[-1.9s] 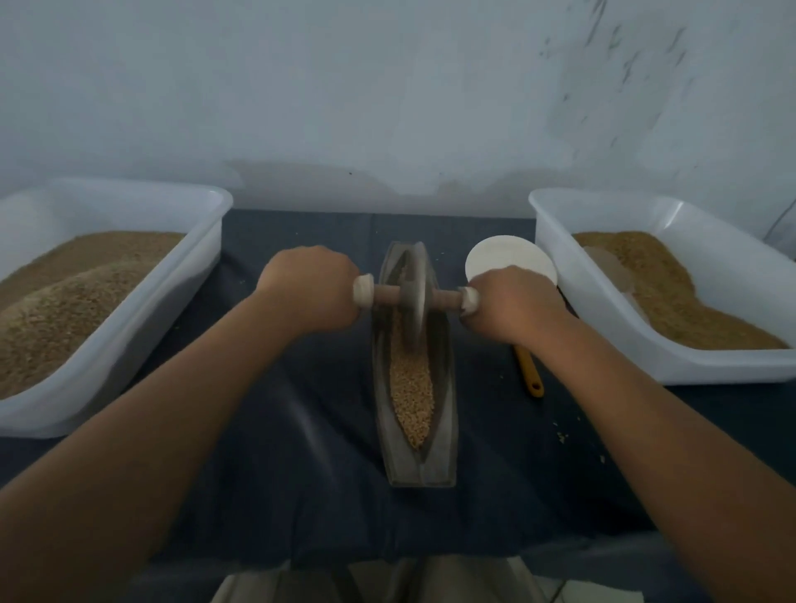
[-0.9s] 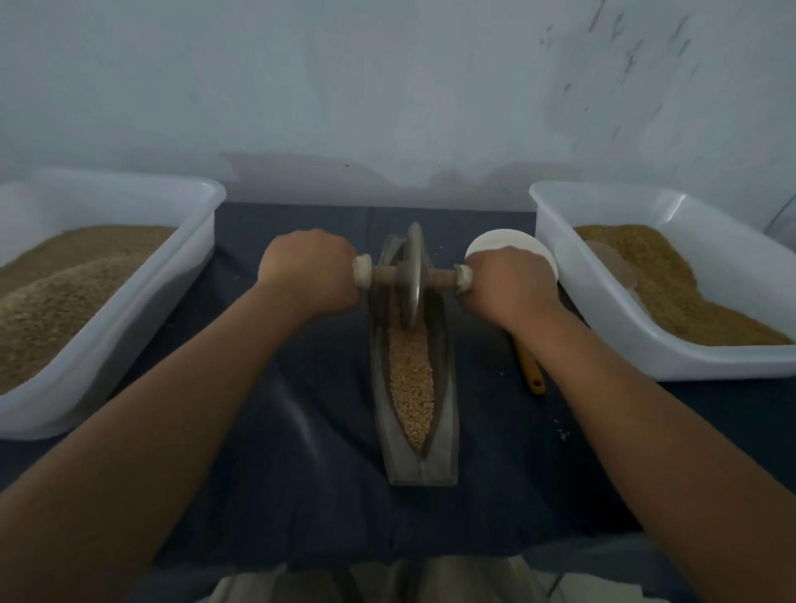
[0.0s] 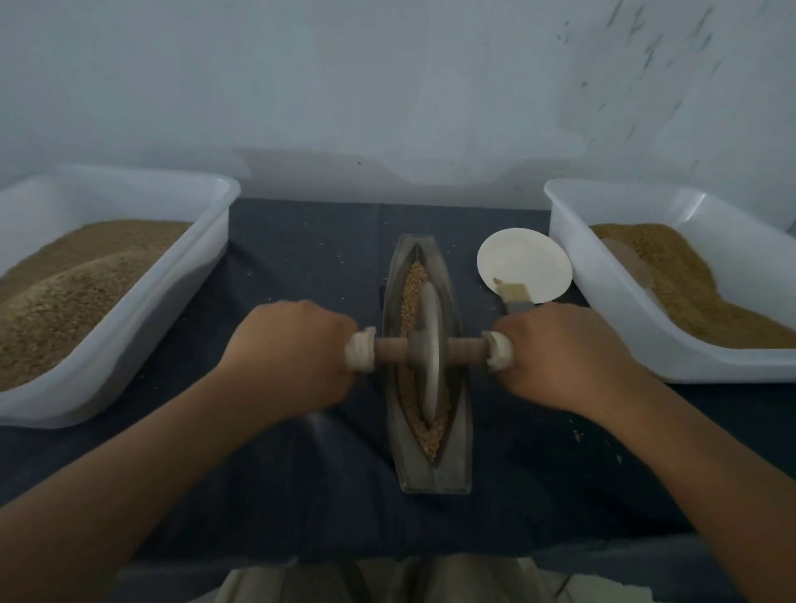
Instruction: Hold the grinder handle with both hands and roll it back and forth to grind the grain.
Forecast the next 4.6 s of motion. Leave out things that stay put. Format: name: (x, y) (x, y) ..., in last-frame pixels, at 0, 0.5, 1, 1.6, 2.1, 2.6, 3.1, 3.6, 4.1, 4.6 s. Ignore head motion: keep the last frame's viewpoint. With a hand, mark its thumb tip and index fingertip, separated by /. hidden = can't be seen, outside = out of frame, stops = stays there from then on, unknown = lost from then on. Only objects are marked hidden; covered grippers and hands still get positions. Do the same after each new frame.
metal grinding wheel with wooden handle: (429, 351) (431, 353) (424, 350) (424, 350) (437, 353) (428, 337) (424, 304) (430, 276) (429, 276) (425, 283)
left hand: (346, 355)/(317, 358) (339, 367)/(317, 364) (344, 359)/(316, 359) (341, 358)/(312, 361) (339, 357)/(323, 348) (343, 348)/(323, 345) (352, 315)/(336, 317) (366, 279)/(350, 283) (364, 279)/(350, 282) (367, 284)/(343, 292)
right hand: (497, 361)/(524, 366) (496, 368)/(520, 370) (494, 361)/(517, 367) (493, 355)/(521, 358) (499, 380)/(491, 375) (492, 355)/(515, 359) (480, 312)/(501, 321) (479, 286)/(494, 300) stops

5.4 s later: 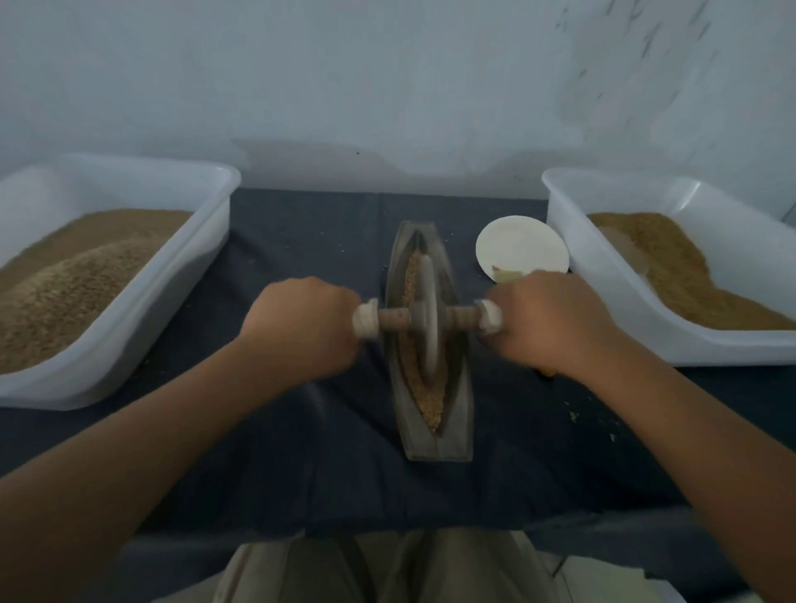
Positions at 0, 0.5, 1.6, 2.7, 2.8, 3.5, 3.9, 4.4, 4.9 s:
metal grinding wheel with wooden handle: (428, 318) (419, 273) (431, 261) (427, 261) (425, 273) (427, 330) (424, 273) (426, 264) (426, 276)
left hand: (348, 330)/(330, 330) (356, 287)/(340, 290) (366, 262)/(350, 263) (364, 264)/(347, 265) (361, 278)/(344, 278) (348, 339)/(325, 338) (364, 277)/(341, 280) (364, 266)/(347, 267) (362, 282)/(339, 284)
right hand: (488, 323)/(511, 330) (476, 274)/(494, 282) (473, 268)/(489, 284) (470, 266)/(487, 279) (474, 276)/(491, 290) (492, 340)/(515, 342) (471, 278)/(492, 289) (468, 268)/(485, 281) (470, 277)/(488, 288)

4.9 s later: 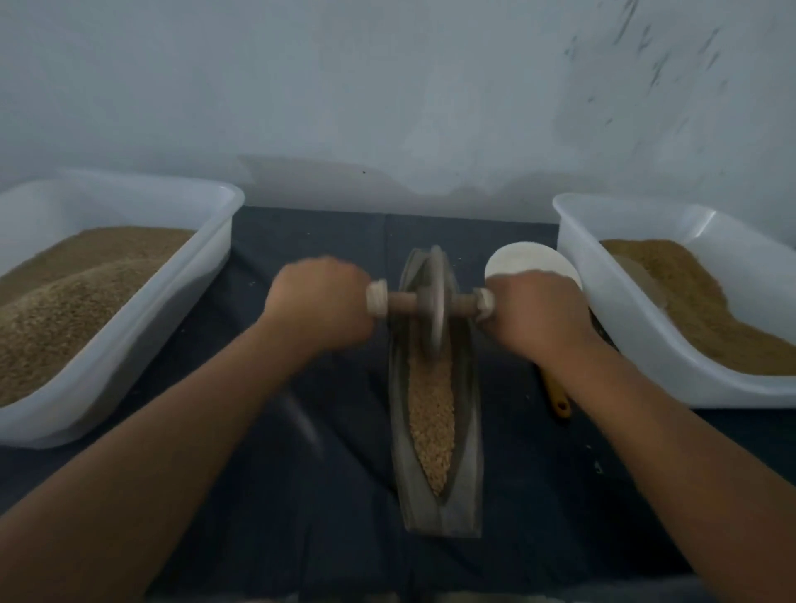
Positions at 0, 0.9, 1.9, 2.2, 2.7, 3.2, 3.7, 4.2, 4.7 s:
metal grinding wheel with wooden handle: (434, 303) (443, 372) (434, 375) (435, 281) (435, 301) (433, 334) (443, 376) (439, 375) (436, 342)
left hand: (366, 309)/(342, 311) (354, 369)/(321, 371) (348, 376)/(318, 378) (376, 282)/(351, 288) (367, 303)/(345, 308) (359, 342)/(330, 351) (351, 375)/(322, 375) (349, 375)/(322, 377) (358, 338)/(331, 346)
right hand: (480, 305)/(499, 318) (515, 402)/(537, 401) (515, 402)/(536, 403) (500, 290)/(508, 302) (498, 311)/(512, 324) (496, 330)/(515, 339) (520, 394)/(549, 393) (522, 396)/(543, 393) (506, 349)/(526, 360)

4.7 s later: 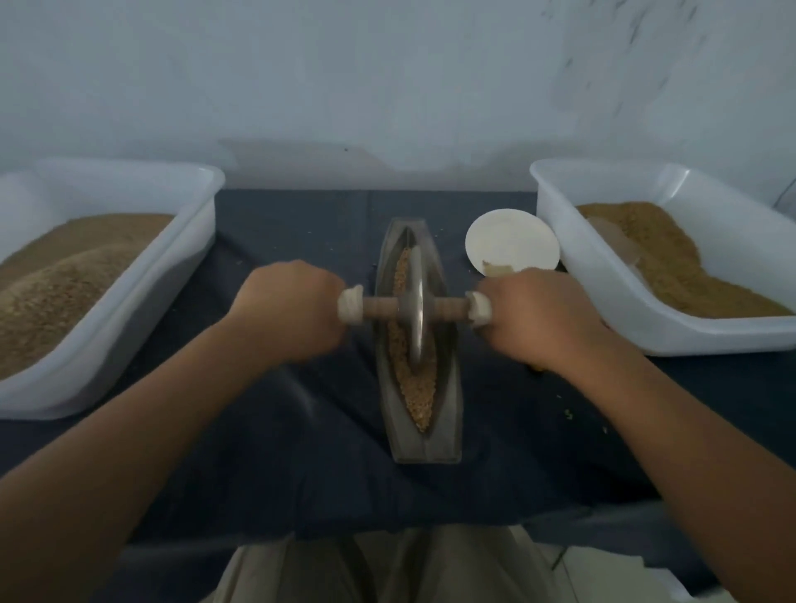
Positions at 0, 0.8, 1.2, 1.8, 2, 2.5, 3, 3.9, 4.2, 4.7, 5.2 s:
metal grinding wheel with wooden handle: (415, 307) (421, 322) (415, 333) (426, 333) (420, 276) (421, 304) (426, 322) (412, 275) (421, 303) (426, 329) (419, 338)
left hand: (342, 307)/(315, 315) (341, 329)/(313, 330) (333, 352)/(319, 349) (332, 343)/(309, 342) (350, 284)/(327, 284) (342, 313)/(320, 316) (339, 330)/(312, 334) (346, 298)/(330, 298) (347, 313)/(323, 316) (336, 335)/(308, 340) (334, 351)/(316, 349)
right hand: (483, 311)/(500, 319) (483, 340)/(504, 342) (501, 352)/(513, 350) (509, 369)/(492, 363) (476, 289)/(490, 298) (479, 314)/(499, 320) (493, 347)/(511, 349) (475, 274)/(488, 281) (485, 317)/(501, 322) (494, 350)/(508, 349) (498, 353)/(516, 354)

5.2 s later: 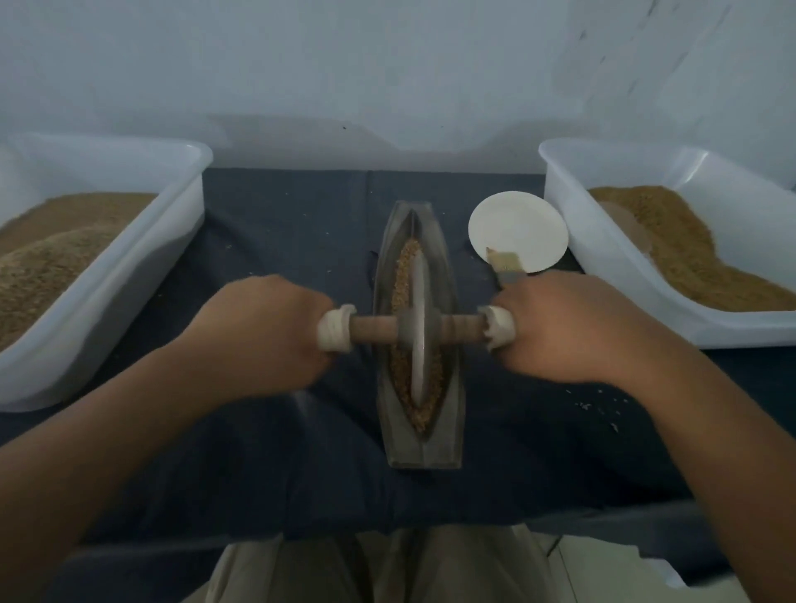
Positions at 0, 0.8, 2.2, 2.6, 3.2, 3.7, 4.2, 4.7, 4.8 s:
metal grinding wheel with wooden handle: (418, 328) (419, 245) (437, 321) (419, 298) (427, 316) (415, 301) (417, 279) (424, 271) (435, 320)
left hand: (327, 341)/(308, 339) (353, 250)/(329, 252) (339, 314)/(307, 318) (338, 310)/(310, 312) (340, 321)/(305, 323) (336, 315)/(305, 321) (338, 295)/(316, 296) (342, 283)/(324, 281) (328, 326)/(308, 323)
right hand: (502, 345)/(522, 346) (478, 250)/(493, 265) (504, 356)/(503, 354) (492, 318)/(509, 320) (498, 335)/(515, 338) (497, 319)/(511, 318) (488, 294)/(501, 297) (484, 293)/(499, 298) (506, 364)/(512, 360)

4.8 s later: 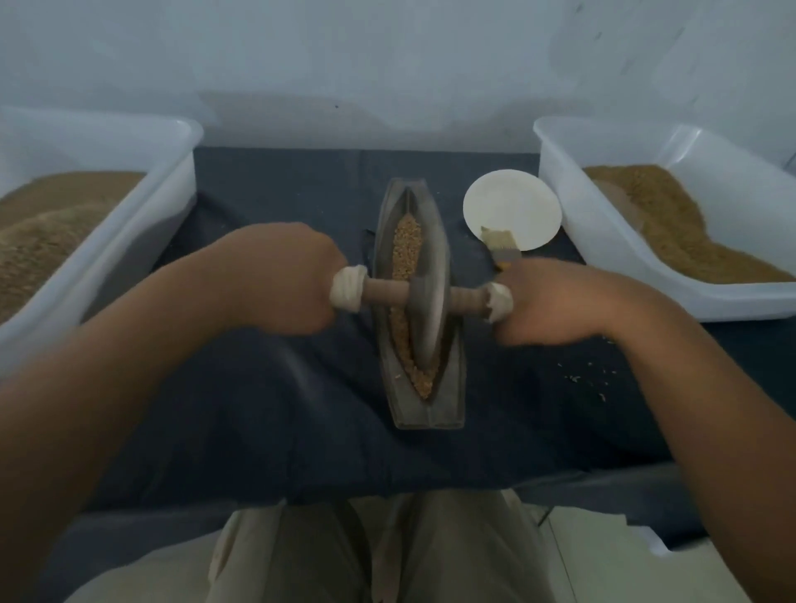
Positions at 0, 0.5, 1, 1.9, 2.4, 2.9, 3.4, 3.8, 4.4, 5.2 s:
metal grinding wheel with wooden handle: (430, 296) (422, 275) (416, 253) (414, 217) (421, 221) (418, 251) (421, 263) (428, 281) (430, 282) (406, 217)
left hand: (325, 302)/(305, 300) (333, 284)/(314, 281) (340, 266)/(320, 261) (351, 223)/(326, 233) (351, 227)/(329, 228) (341, 266)/(317, 270) (340, 272)/(315, 274) (338, 277)/(308, 278) (331, 287)/(305, 287) (337, 229)/(324, 231)
right hand: (500, 338)/(505, 335) (489, 308)/(501, 310) (483, 273)/(494, 278) (473, 228)/(486, 239) (474, 239)/(487, 249) (470, 257)/(489, 268) (473, 275)/(492, 283) (495, 301)/(519, 304) (493, 314)/(506, 315) (472, 220)/(485, 226)

